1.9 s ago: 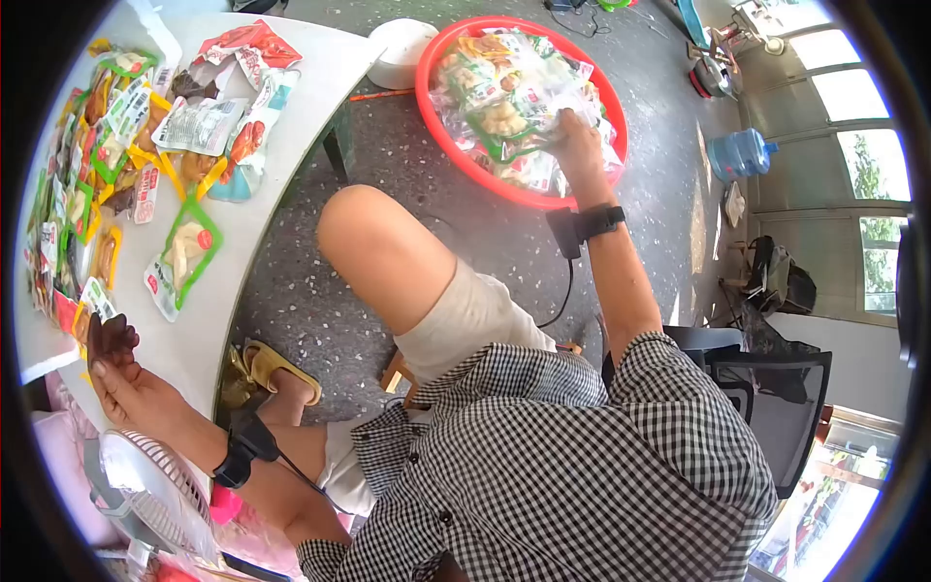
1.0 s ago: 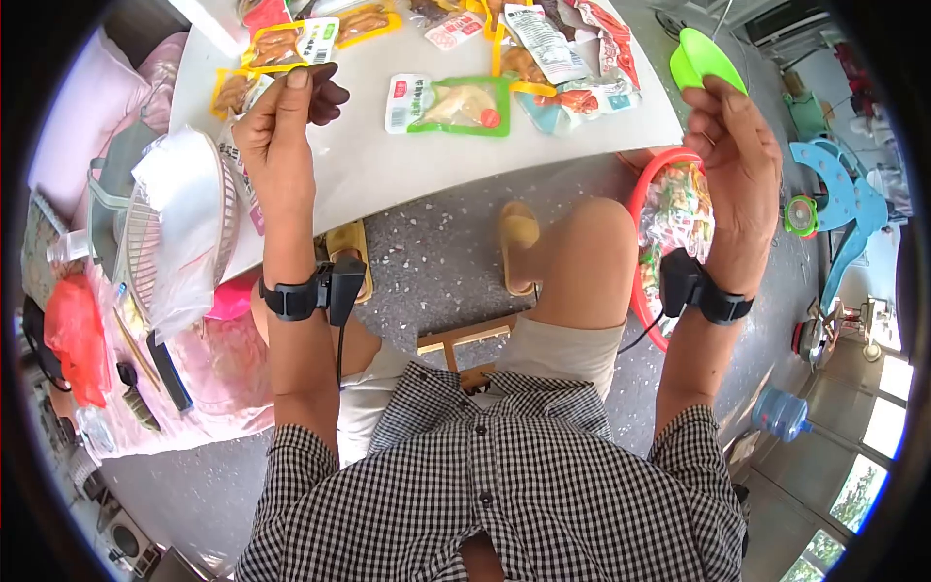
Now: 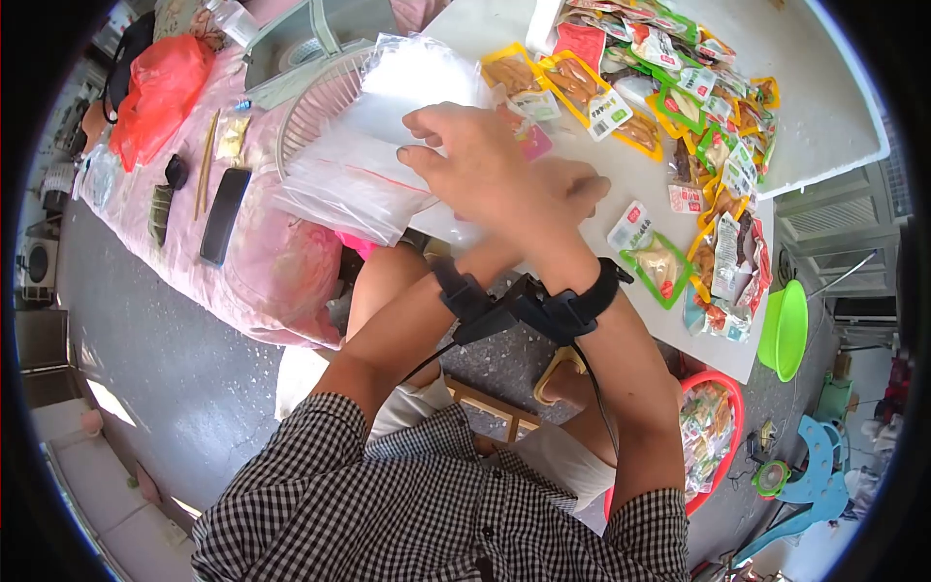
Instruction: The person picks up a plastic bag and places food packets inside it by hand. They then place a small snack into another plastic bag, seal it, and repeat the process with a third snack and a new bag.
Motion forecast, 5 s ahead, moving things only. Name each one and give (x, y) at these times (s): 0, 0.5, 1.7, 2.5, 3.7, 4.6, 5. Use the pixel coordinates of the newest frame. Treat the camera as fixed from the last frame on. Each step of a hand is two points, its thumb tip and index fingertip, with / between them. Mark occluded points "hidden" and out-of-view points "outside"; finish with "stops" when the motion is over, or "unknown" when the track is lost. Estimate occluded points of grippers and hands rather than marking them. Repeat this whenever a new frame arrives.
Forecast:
clear zip bag with red seal line: hidden (365, 127) (384, 134) (631, 185) (603, 219) (595, 216) (595, 214)
left hand: (602, 188)/(594, 195) (596, 180)/(592, 189) (603, 186)/(597, 196) (601, 173)/(624, 166) (650, 258)/(651, 239) (640, 259)/(641, 239) (648, 257)/(645, 238)
right hand: (408, 150)/(417, 124) (398, 148)/(405, 146) (382, 133)/(386, 108) (687, 212)/(675, 200) (682, 229)/(655, 228) (667, 232)/(650, 233) (668, 228)/(651, 231)

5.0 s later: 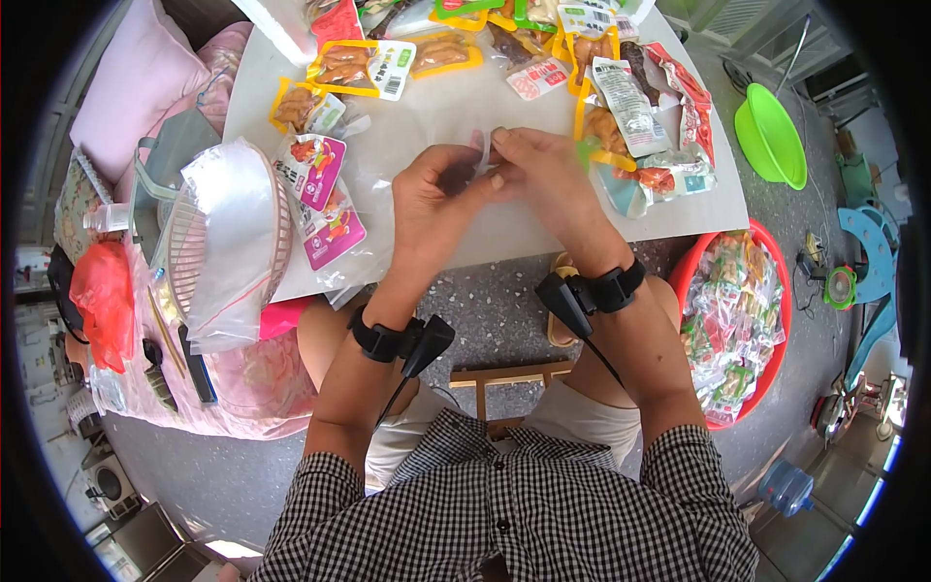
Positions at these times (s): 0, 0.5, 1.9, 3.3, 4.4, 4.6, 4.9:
clear zip bag with red seal line: (407, 182) (398, 176) (399, 175) (413, 119) (416, 153) (441, 151) (453, 147)
green-edged snack packet: hidden hidden hidden (516, 157) (541, 177) (539, 201) (497, 126)
left hand: (498, 178)/(484, 160) (468, 188)/(471, 176) (471, 178)/(465, 176) (402, 155)/(403, 128) (452, 156)/(454, 134) (484, 170)/(496, 144) (508, 190)/(525, 161)
right hand: (500, 132)/(487, 149) (493, 146)/(484, 166) (485, 164)/(479, 171) (541, 178)/(554, 124) (559, 197)/(556, 192) (548, 212)/(541, 201) (560, 168)/(557, 167)

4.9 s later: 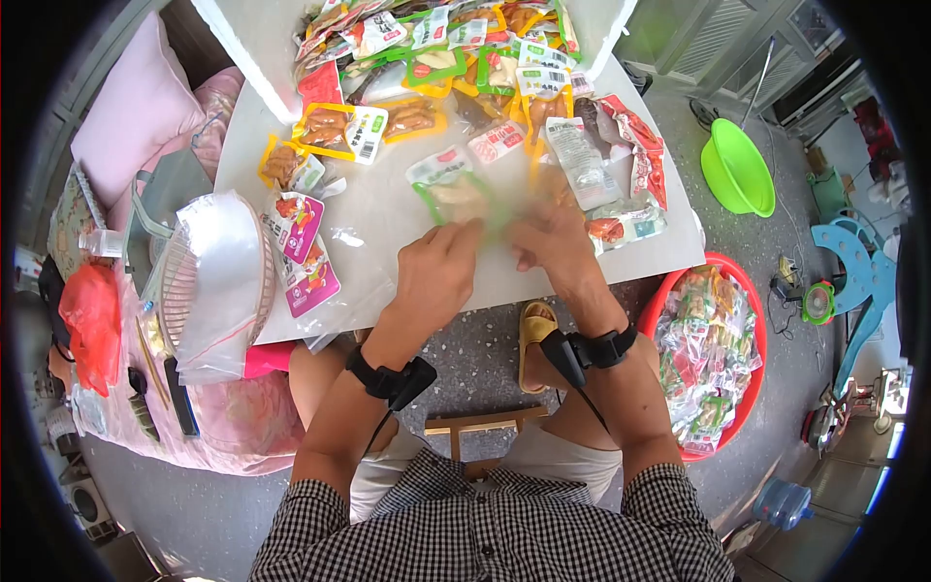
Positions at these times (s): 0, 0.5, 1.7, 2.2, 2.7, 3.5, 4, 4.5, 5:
clear zip bag with red seal line: (415, 211) (405, 213) (389, 217) (393, 222) (395, 229) (396, 226) (395, 225) (388, 232) (397, 236)
green-edged snack packet: (451, 192) (413, 201) (397, 203) (400, 202) (403, 204) (404, 205) (403, 207) (397, 212) (392, 207)
green-edged snack packet: (438, 63) (438, 63) (524, 150) (517, 259) (549, 278) (502, 223) (490, 217) (523, 262) (468, 261)
left hand: (463, 249)/(477, 222) (465, 255)/(480, 232) (441, 256)/(442, 242) (436, 241)/(434, 239) (441, 248)/(440, 243) (450, 256)/(442, 260) (445, 256)/(445, 249) (428, 257)/(419, 265) (439, 270)/(443, 254)
right hand: (509, 227)/(508, 226) (484, 222)/(475, 206) (564, 156)/(563, 166) (582, 233)/(589, 236) (581, 221)/(576, 215) (543, 214)/(552, 221) (540, 212)/(514, 189) (548, 232)/(543, 246) (499, 236)/(497, 238)

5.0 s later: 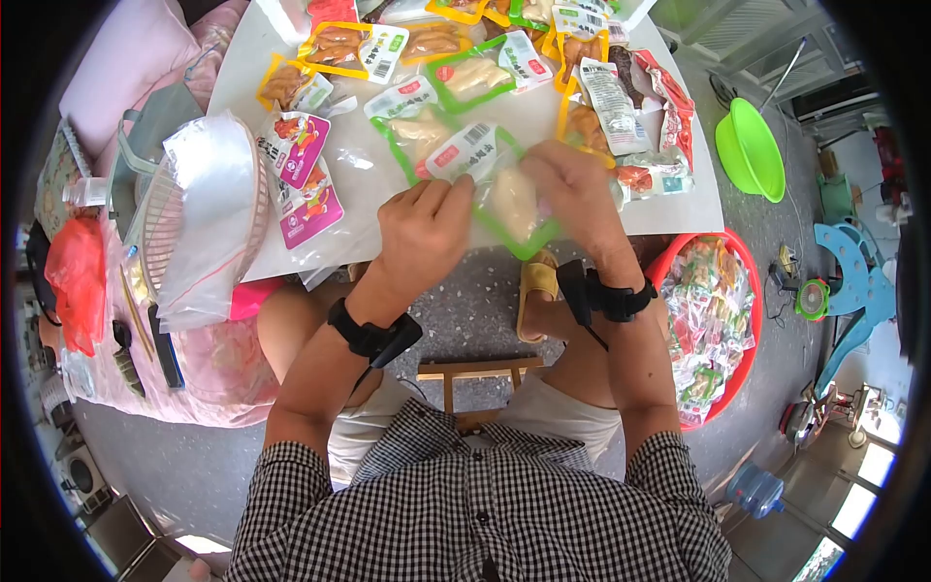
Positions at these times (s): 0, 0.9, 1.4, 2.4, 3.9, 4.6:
clear zip bag with red seal line: (415, 157) (408, 155) (395, 142) (394, 144) (401, 155) (406, 150)
green-edged snack packet: (412, 125) (398, 142) (385, 137) hidden hidden hidden
green-edged snack packet: (498, 189) (428, 142) (401, 130) (400, 136) (406, 141) (412, 140)
green-edged snack packet: (484, 71) (484, 71) (484, 71) (477, 63) (521, 121) (572, 206)
left hand: (459, 198)/(467, 181) (456, 215)/(466, 182) (449, 199)/(457, 181) (456, 206)/(462, 190) (458, 218)/(456, 216) (465, 188)/(465, 183)
right hand: (530, 167)/(526, 170) (492, 156)/(489, 164) (498, 171)/(495, 179) (535, 84)/(536, 71) (564, 132)/(562, 130) (603, 169)/(590, 165)

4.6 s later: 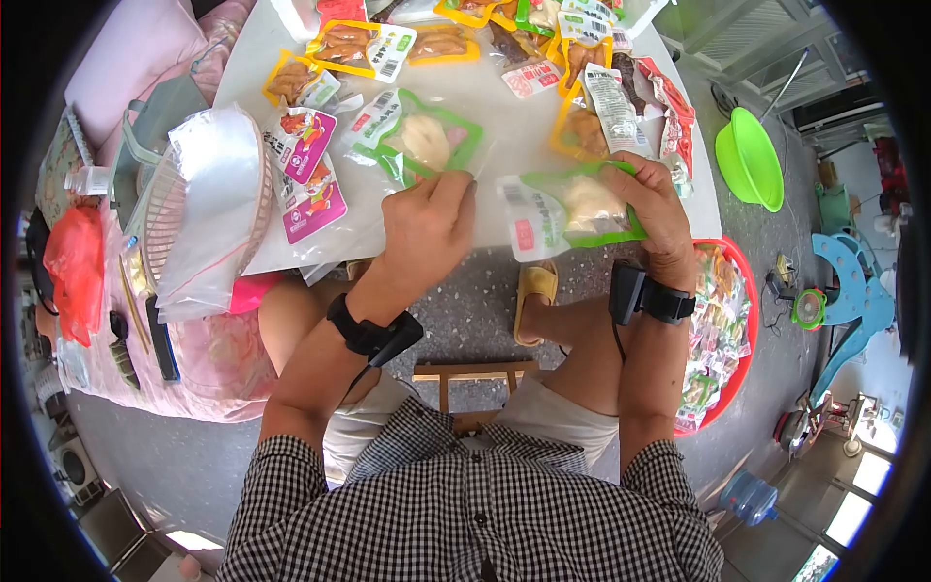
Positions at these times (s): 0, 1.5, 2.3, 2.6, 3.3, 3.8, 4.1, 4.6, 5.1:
clear zip bag with red seal line: (412, 148) (413, 145) (479, 135) (482, 136) (490, 150) (500, 154) (493, 149) (480, 146) (433, 132)
green-edged snack packet: (573, 208) (408, 138) (485, 147) (490, 143) (478, 164) (492, 168) (490, 166) (497, 161) (485, 172)
left hand: (468, 187)/(468, 182) (449, 186)/(459, 170) (427, 113)/(432, 83) (423, 88)/(430, 65) (435, 94)/(435, 66) (443, 96)/(440, 82) (436, 86)/(434, 72) (439, 94)/(437, 80) (366, 99)/(369, 76)
right hand: (604, 172)/(591, 168) (534, 153)/(512, 111) (540, 56)/(532, 62) (528, 62)/(523, 46) (514, 91)/(511, 68) (562, 71)/(549, 75) (516, 98)/(510, 81) (533, 88)/(515, 81) (571, 150)/(546, 110)

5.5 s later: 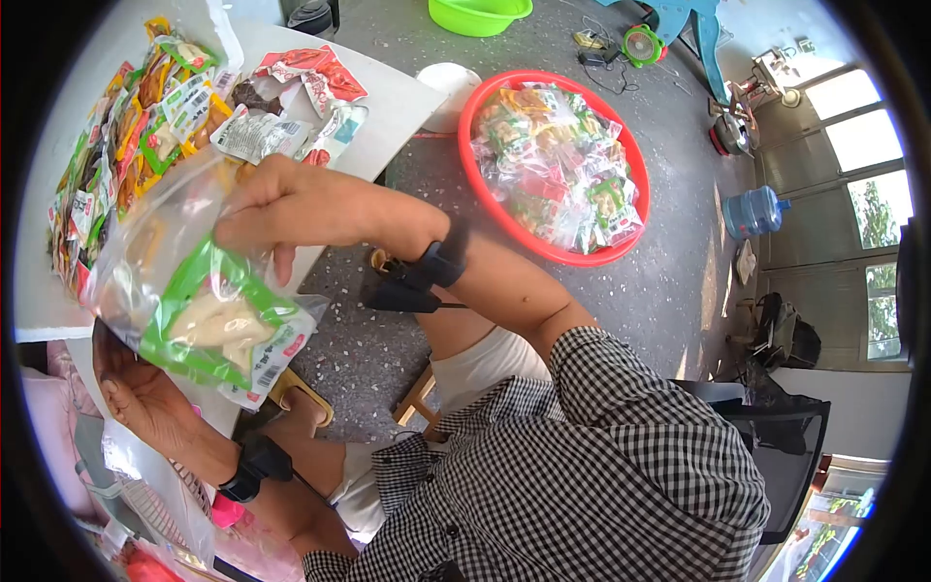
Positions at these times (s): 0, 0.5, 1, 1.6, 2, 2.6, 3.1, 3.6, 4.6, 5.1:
clear zip bag with red seal line: (196, 284) (556, 155) (558, 130) stops
green-edged snack packet: (225, 324) (551, 157) (586, 130) hidden hidden hidden hidden hidden hidden hidden
clear zip bag with red seal line: hidden hidden hidden (164, 478) (164, 478) (163, 478) (114, 405) (162, 314) (188, 305) (191, 308)
left hand: (110, 369)/(106, 329) (161, 311)/(169, 282) (186, 301)/(195, 281) (172, 333)/(190, 347) (140, 386)/(168, 385) (141, 364)/(178, 365) (188, 323)/(207, 336) (175, 311)/(173, 310) (204, 327)/(189, 299) (209, 330)/(197, 317)
right hand: (224, 238)/(233, 262) (586, 151)/(574, 156) (565, 145)/(559, 143) (119, 203)/(125, 225) (99, 407)/(100, 399) (181, 496)/(177, 487) (103, 371)/(110, 370) (178, 307)/(185, 312) (202, 247)/(184, 216) (212, 250)/(208, 243)

